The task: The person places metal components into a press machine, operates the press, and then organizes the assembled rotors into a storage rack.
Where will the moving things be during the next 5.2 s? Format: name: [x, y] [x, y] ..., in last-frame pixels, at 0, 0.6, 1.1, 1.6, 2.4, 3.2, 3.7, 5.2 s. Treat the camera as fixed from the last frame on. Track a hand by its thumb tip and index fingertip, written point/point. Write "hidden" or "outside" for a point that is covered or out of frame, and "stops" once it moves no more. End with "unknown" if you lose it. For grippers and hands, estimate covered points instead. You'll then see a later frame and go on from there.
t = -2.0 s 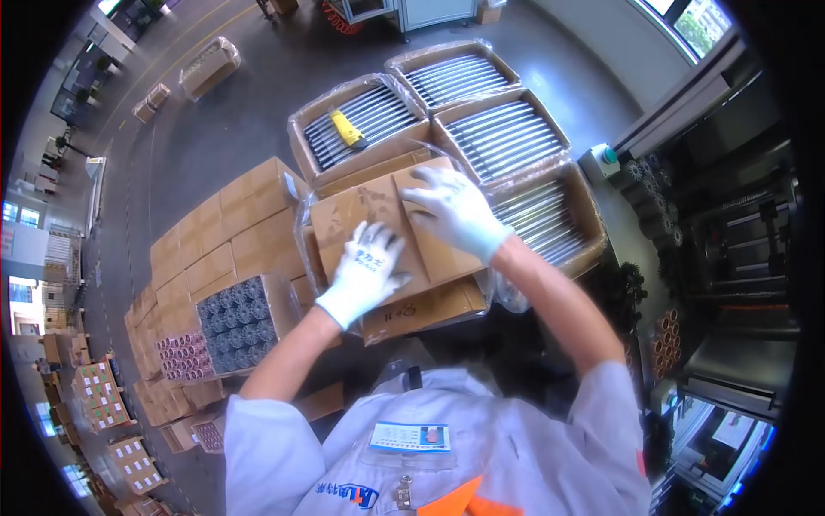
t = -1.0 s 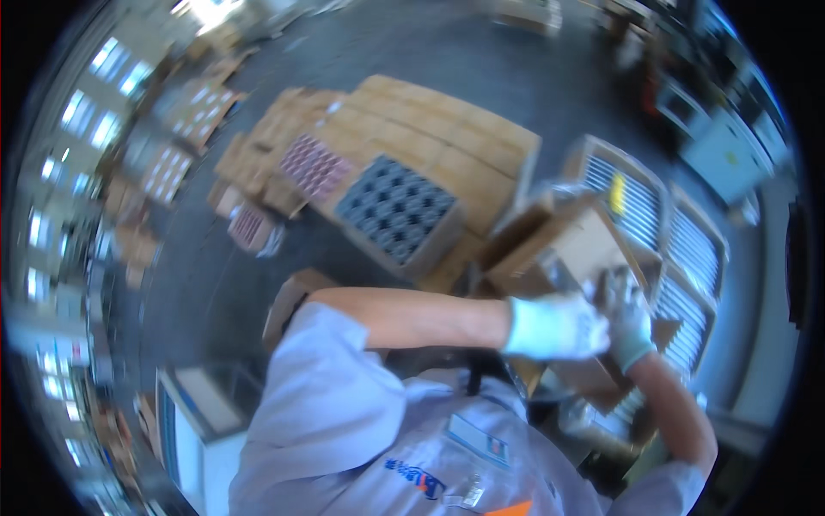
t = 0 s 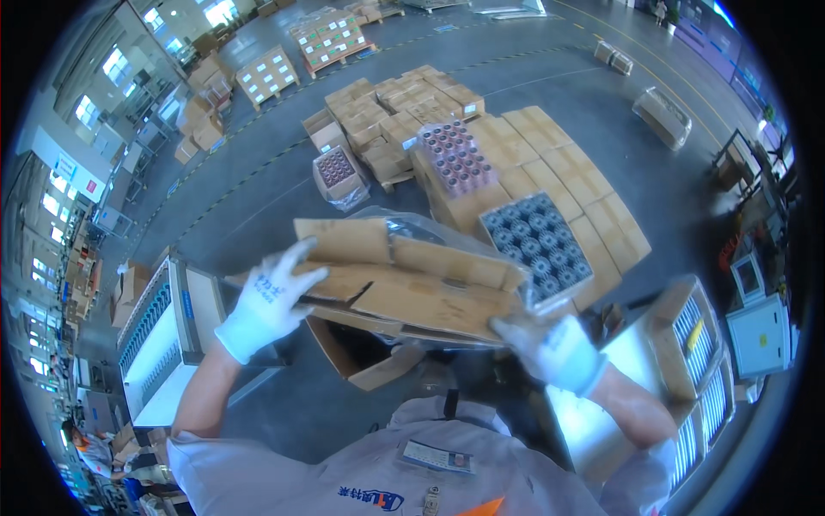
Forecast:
flattened cardboard box with plastic liner: [393, 286] [346, 205] hidden hidden hidden hidden hidden hidden
left hand: [303, 306]/[311, 283] [331, 266]/[334, 240] [493, 377]/[502, 382] outside outside outside outside outside
right hand: [522, 347]/[499, 321] [455, 292]/[450, 271] [504, 432]/[516, 421] outside outside unknown

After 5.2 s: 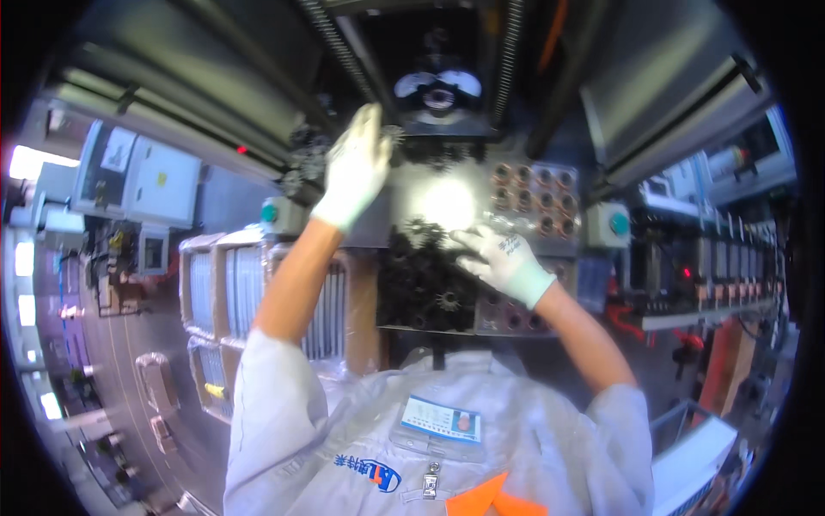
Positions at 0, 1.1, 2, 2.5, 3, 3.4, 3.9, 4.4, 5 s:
slotted steel rotor core: hidden [303, 208] [401, 54] [431, 49] [429, 68] stops
black plastic end insulator: hidden hidden hidden hidden [464, 177] [430, 190] [440, 61] [432, 52] [432, 57]
steel shaft: hidden hidden hidden hidden hidden hidden [326, 312] [306, 237] [361, 114]
left hand: [384, 139]/[372, 107] [305, 226]/[289, 215] [405, 73]/[387, 56] [439, 53]/[421, 36] [323, 231]/[315, 225] [336, 275]/[328, 274] [340, 332]/[337, 323] [327, 253]/[327, 247] [386, 147]/[390, 146]
right hand: [465, 263]/[460, 239] [472, 169]/[462, 150] [464, 144]/[477, 131] [478, 160]/[473, 148] [483, 177]/[473, 162] [448, 186]/[438, 171] [453, 65]/[448, 53] [444, 51]/[436, 41] [445, 60]/[426, 46]

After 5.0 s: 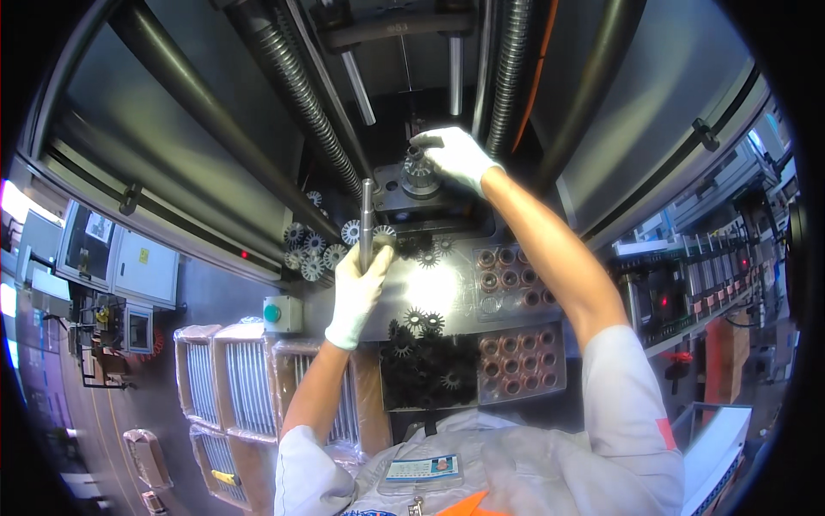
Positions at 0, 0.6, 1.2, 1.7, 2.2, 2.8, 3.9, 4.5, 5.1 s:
carton of steel rotor cores: hidden hidden hidden hidden hidden [329, 499] [354, 489] [398, 507] [391, 511]
steel shaft: [366, 223] [393, 107] [392, 65] [417, 83] hidden hidden hidden hidden hidden
left hand: [387, 251]/[390, 248] [417, 139]/[419, 137] [407, 46]/[398, 78] [336, 281]/[327, 245] [408, 464]/[406, 450] outside outside/[358, 505] outside outside
right hand: [431, 157]/[412, 142] [444, 184]/[424, 151] [587, 349]/[584, 334] [614, 279]/[613, 256] [598, 263]/[594, 244] [336, 462]/[336, 453] [317, 460]/[320, 458] [388, 466]/[395, 456] [379, 475]/[380, 468]

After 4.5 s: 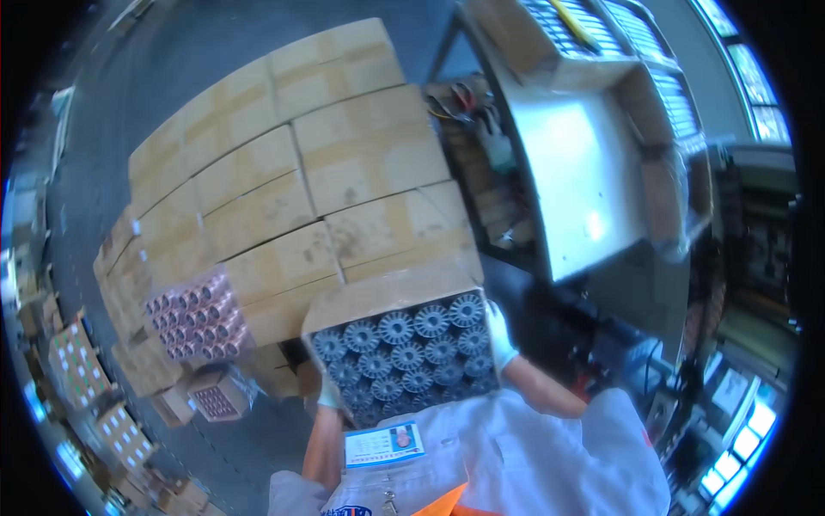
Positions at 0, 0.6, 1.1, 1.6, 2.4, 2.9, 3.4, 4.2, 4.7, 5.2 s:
carton of steel rotor cores: [404, 355] [388, 352] [436, 324] [504, 299] [649, 272] stops
copper commutator ring: hidden hidden hidden hidden hidden [723, 337] [744, 319] [762, 255] [750, 243] [748, 241]
assembled rotor with shaft: hidden hidden hidden hidden [753, 245] [753, 245] [753, 245] [742, 307] [687, 425] hidden
left hand: [323, 350]/[342, 336] [306, 355]/[326, 342] [308, 376]/[339, 348] unknown
right hand: [479, 303]/[480, 298] [458, 302]/[450, 290] [551, 277]/[519, 266] [620, 205]/[588, 215] [721, 315]/[712, 261] [678, 406]/[674, 396] [738, 343]/[741, 332] [746, 313]/[747, 305] [688, 421]/[686, 430] [696, 417]/[704, 417]

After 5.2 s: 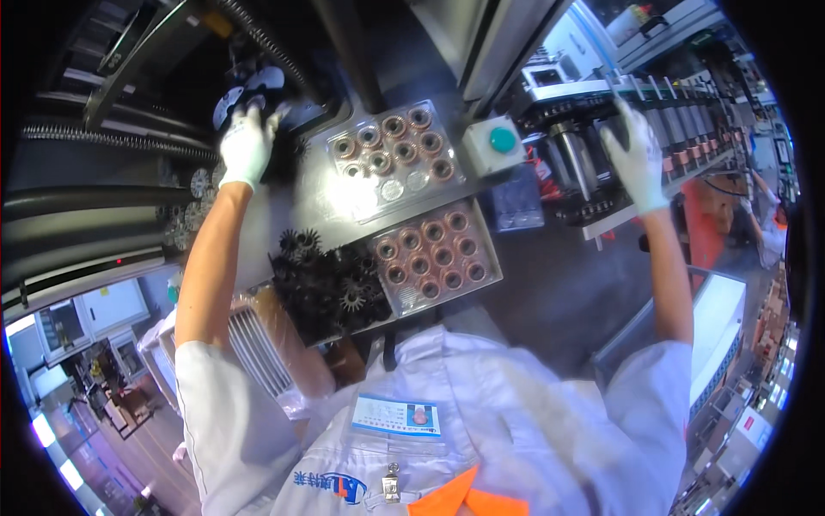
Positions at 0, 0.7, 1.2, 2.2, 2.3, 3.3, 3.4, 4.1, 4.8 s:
slotted steel rotor core: hidden hidden [187, 235] [180, 240] [180, 192] [203, 68] [202, 73] [223, 89] [223, 89]
black plastic end insulator: hidden hidden [356, 235] [247, 66] [252, 81] hidden hidden hidden hidden
black plastic end insulator: hidden hidden hidden hidden hidden [320, 211] [323, 218] [382, 230] [246, 98]
left hand: [280, 112]/[261, 100] [182, 299]/[173, 283] [208, 242]/[194, 230] [206, 247]/[183, 248] [199, 207]/[176, 205] [205, 71]/[193, 58] [205, 72]/[193, 58] [209, 170]/[202, 159] [253, 338]/[247, 332]
right hand: [607, 139]/[621, 110] [321, 244]/[308, 234] [345, 251]/[336, 240] [252, 58]/[243, 50] [255, 65]/[256, 51] [325, 217]/[303, 205] [327, 226]/[305, 213] [365, 251]/[363, 241] [242, 105]/[234, 92]

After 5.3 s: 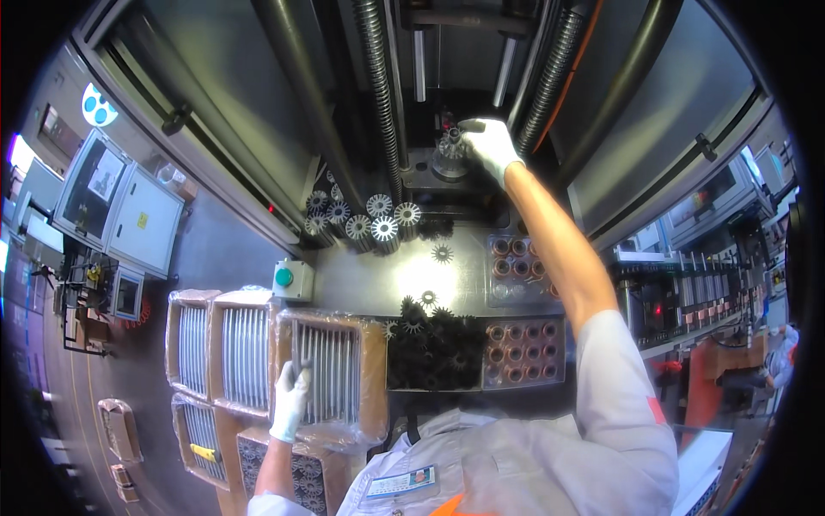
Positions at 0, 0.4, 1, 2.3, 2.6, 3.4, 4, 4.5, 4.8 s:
steel shaft: [297, 365] [361, 229] [454, 71] [426, 53] hidden hidden hidden hidden hidden
left hand: [307, 371]/[308, 367] [377, 258]/[377, 254] [463, 113]/[457, 120] [537, 308]/[540, 290] [520, 289]/[525, 274] [695, 420]/[699, 415] [730, 381]/[725, 373] [750, 285]/[738, 279] [740, 270]/[727, 269]
right hand: [464, 138]/[456, 125] [462, 146]/[448, 137] [487, 175]/[477, 149] [580, 301]/[581, 277] [595, 351]/[602, 331] [660, 428]/[657, 421] [704, 390]/[700, 386] [754, 326]/[751, 321] [759, 285]/[754, 279]

